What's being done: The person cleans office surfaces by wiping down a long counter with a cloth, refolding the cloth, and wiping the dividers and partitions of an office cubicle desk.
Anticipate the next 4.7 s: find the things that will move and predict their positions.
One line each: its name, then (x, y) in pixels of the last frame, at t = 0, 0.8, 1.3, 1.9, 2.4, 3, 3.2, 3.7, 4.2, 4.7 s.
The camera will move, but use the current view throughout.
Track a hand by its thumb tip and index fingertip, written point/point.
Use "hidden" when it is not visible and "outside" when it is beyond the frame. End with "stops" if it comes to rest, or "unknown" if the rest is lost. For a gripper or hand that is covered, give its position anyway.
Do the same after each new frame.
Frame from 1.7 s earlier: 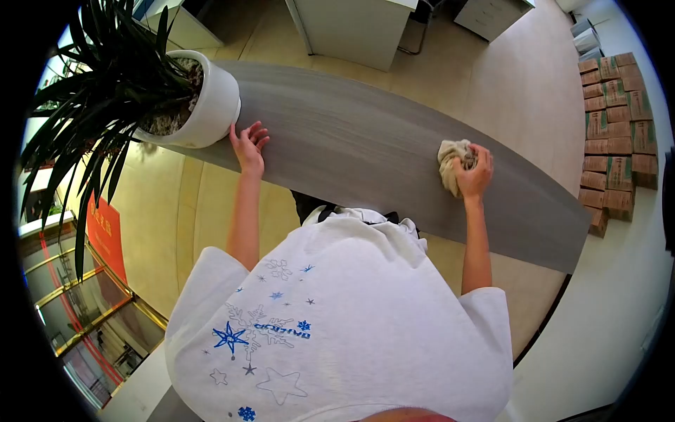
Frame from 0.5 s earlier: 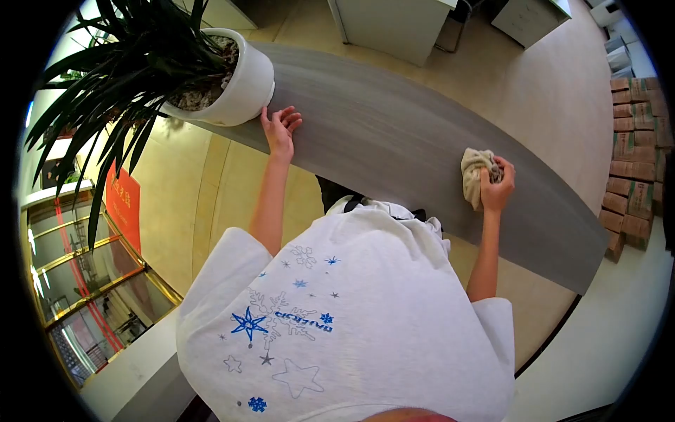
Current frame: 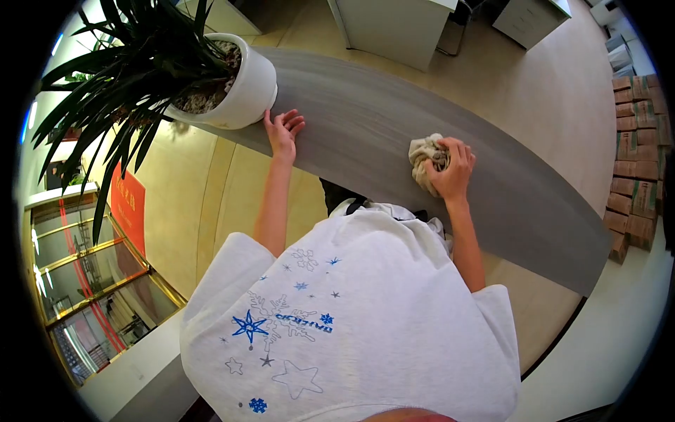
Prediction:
crumpled beige cloth: (430, 162) (484, 156) (431, 164) (502, 165) (427, 146) (447, 121) (405, 127) (444, 181) (443, 172) (441, 155)
right hand: (430, 159)/(441, 142) (488, 144)/(501, 141) (433, 164)/(442, 147) (510, 156)/(520, 149) (429, 143)/(442, 127) (453, 106)/(464, 100) (401, 118)/(415, 101) (440, 174)/(457, 161) (439, 163)/(458, 148) (440, 158)/(462, 147)

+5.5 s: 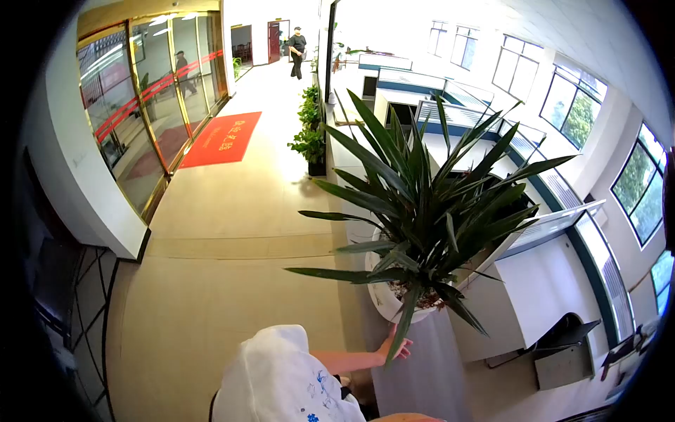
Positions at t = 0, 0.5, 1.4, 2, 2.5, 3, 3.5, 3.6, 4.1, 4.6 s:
crumpled beige cloth: hidden hidden outside (429, 397) (409, 387) (447, 380) (429, 389) (445, 382) (431, 398) (437, 396)
left hand: (408, 338)/(396, 322) (407, 341)/(397, 320) (403, 336)/(396, 319) (402, 336)/(395, 319) (405, 337)/(399, 320) (406, 334)/(402, 320) (432, 366)/(438, 362) (450, 378)/(459, 371) (434, 393)/(443, 389) (442, 390)/(452, 388)
right hand: (439, 415)/(452, 419) (434, 401)/(449, 400) outside (430, 396)/(444, 395) (400, 393)/(426, 380) (441, 377)/(465, 374) (425, 389)/(445, 385) (439, 379)/(455, 376) (428, 392)/(443, 392) (438, 393)/(453, 391)

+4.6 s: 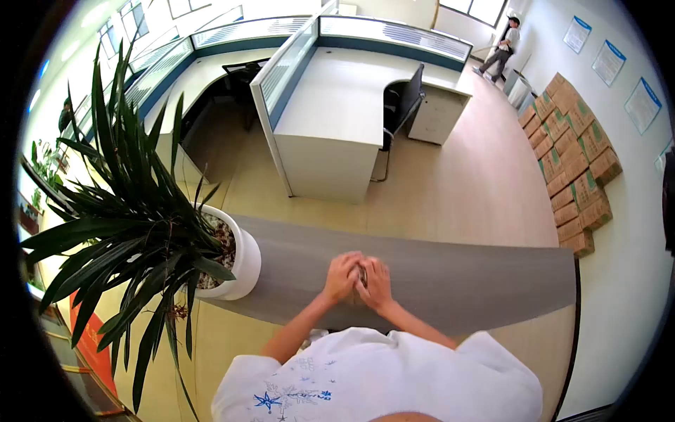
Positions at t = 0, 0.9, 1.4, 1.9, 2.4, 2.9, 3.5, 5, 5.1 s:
crumpled beige cloth: (359, 279) (362, 287) (359, 276) (359, 269) (357, 282) (364, 296) (372, 275) (352, 256) (352, 261)
left hand: (356, 269)/(360, 257) (358, 269)/(360, 262) (356, 261)/(358, 254) (358, 254)/(360, 249) (356, 270)/(356, 263) (365, 284)/(367, 271) (380, 271)/(376, 252) (360, 255)/(350, 237) (360, 260)/(350, 242)
right hand: (355, 278)/(361, 262) (364, 271)/(365, 266) (362, 264)/(364, 258) (364, 257)/(365, 251) (362, 274)/(361, 266) (365, 287)/(368, 277) (406, 251)/(404, 245) (416, 268)/(422, 253) (417, 268)/(422, 252)

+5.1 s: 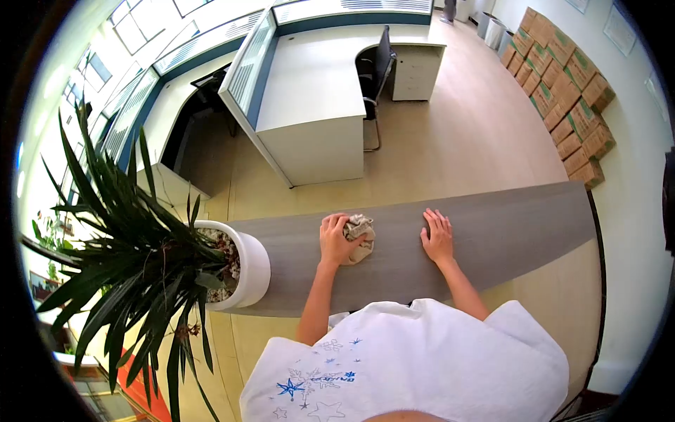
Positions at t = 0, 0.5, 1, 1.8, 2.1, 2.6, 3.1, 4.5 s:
crumpled beige cloth: (356, 237) (347, 247) (348, 277) (353, 279) (352, 251) (363, 274) (360, 230) (352, 220)
left hand: (364, 235)/(350, 219) (356, 243)/(343, 227) (353, 278)/(340, 259) (357, 280)/(345, 264) (357, 249)/(343, 233) (367, 275)/(357, 258) (367, 229)/(355, 216) (363, 218)/(350, 204)
right hand: (424, 230)/(427, 213) (424, 230)/(426, 213) (424, 229)/(426, 212) (424, 229)/(426, 213) (424, 230)/(426, 213) (423, 229)/(425, 212) (429, 245)/(428, 238) (483, 235)/(492, 230)

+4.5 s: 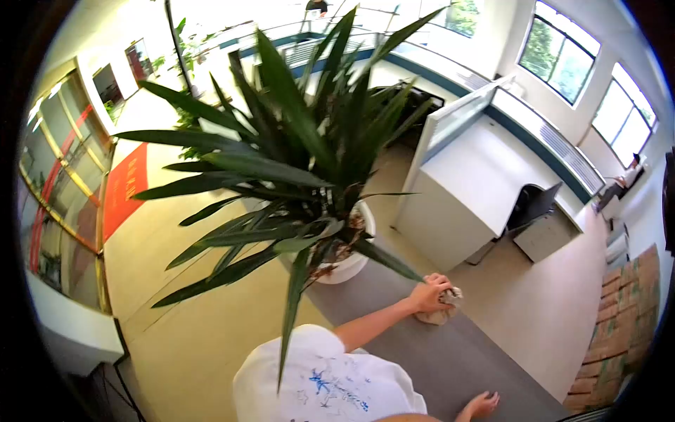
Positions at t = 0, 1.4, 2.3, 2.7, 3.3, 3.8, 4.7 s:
crumpled beige cloth: (441, 303) hidden (439, 294) (417, 341) (434, 322) (440, 326) (415, 355)

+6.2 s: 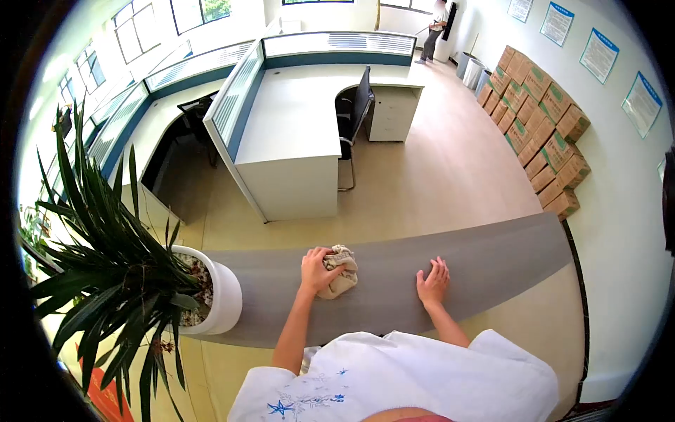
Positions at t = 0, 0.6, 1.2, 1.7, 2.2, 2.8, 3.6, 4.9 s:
crumpled beige cloth: (337, 270) (347, 297) (350, 299) (351, 274) (357, 273) (356, 289) (357, 297) (359, 272)
left hand: (344, 267)/(333, 254) (356, 294)/(347, 279) (357, 298)/(346, 283) (358, 274)/(347, 259) (361, 269)/(352, 257) (358, 284)/(351, 271) (360, 292)/(353, 279) (362, 268)/(353, 256)

